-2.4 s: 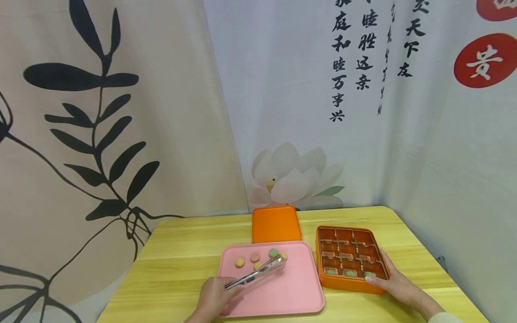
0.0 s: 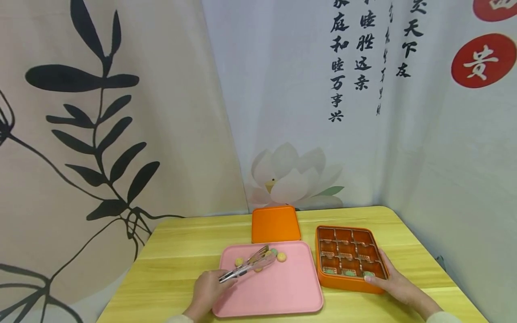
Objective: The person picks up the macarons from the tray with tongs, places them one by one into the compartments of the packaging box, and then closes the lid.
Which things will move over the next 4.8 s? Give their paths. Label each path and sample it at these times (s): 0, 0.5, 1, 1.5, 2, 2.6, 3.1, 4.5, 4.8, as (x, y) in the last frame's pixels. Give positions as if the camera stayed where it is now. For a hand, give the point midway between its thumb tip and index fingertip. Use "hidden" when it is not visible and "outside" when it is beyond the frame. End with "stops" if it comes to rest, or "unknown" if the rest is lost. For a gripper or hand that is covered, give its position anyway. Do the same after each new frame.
metal tongs: (247, 266) (245, 267) (248, 260) (274, 250) (305, 249) (307, 249) (288, 245) (221, 266) (217, 270)
yellow macaron: (267, 255) (266, 255) (268, 246) (295, 238) (325, 239) (328, 255) stops
left hand: (231, 278) (228, 279) (232, 273) (259, 262) (288, 261) (291, 263) (275, 260) (208, 275) (205, 280)

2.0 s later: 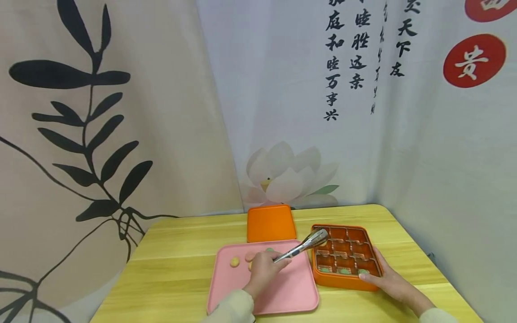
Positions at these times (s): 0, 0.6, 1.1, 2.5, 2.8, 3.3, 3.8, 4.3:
metal tongs: (301, 248) (303, 248) (284, 244) (216, 266) (212, 270) stops
yellow macaron: (321, 238) (324, 254) stops
left hand: (283, 261) (286, 262) (271, 259) (203, 275) (199, 281) (200, 284) stops

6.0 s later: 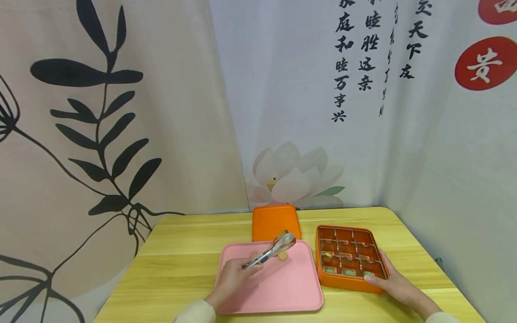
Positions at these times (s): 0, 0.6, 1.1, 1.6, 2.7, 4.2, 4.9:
metal tongs: (269, 252) (297, 248) (319, 245) (331, 249) (328, 249) (272, 239) (242, 249)
yellow macaron: (288, 240) (314, 236) (337, 236) (347, 241) (346, 256) stops
left hand: (256, 267) (282, 262) (303, 262) (314, 265) (313, 265) (259, 254) (230, 261)

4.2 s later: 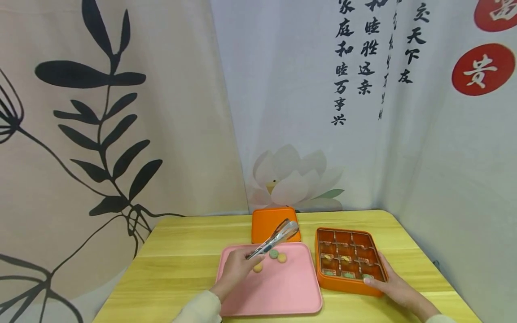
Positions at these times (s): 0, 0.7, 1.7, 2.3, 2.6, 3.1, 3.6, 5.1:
metal tongs: (272, 240) (242, 250) (226, 265) (230, 276) (231, 277) (234, 277) (234, 278) (268, 259)
yellow macaron: (258, 267) (258, 267) (258, 267) (258, 267) (258, 267) (258, 267) (256, 264) (287, 247)
left hand: (259, 255) (230, 262) (214, 279) (213, 291) (216, 291) (220, 289) (220, 289) (253, 272)

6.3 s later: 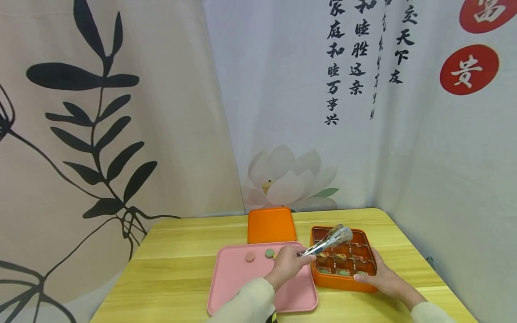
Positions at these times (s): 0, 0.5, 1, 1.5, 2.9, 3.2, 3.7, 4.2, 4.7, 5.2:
metal tongs: (326, 244) (342, 246) (343, 247) (334, 242) (268, 239) (256, 242) (238, 246) (228, 250) (225, 257) (228, 263)
yellow macaron: (344, 234) (360, 239) (359, 259) stops
left hand: (308, 259) (325, 260) (326, 261) (318, 256) (255, 251) (245, 251) (225, 255) (215, 261) (213, 270) (215, 275)

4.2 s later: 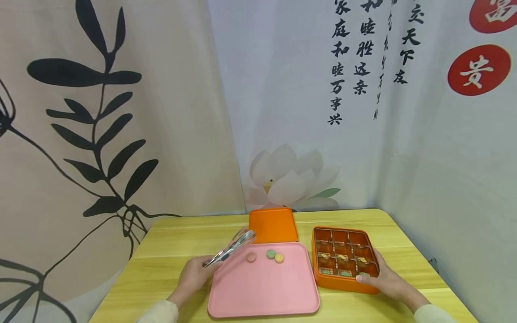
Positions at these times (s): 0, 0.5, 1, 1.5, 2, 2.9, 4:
metal tongs: (229, 249) (226, 257) (229, 263) (231, 266) (232, 268) (234, 259) (269, 246)
pink macaron: (251, 257) (251, 257) (251, 257) (251, 257) (251, 256) (251, 244) (293, 259)
left hand: (216, 261) (214, 270) (216, 275) (217, 277) (218, 278) (221, 272) (256, 259)

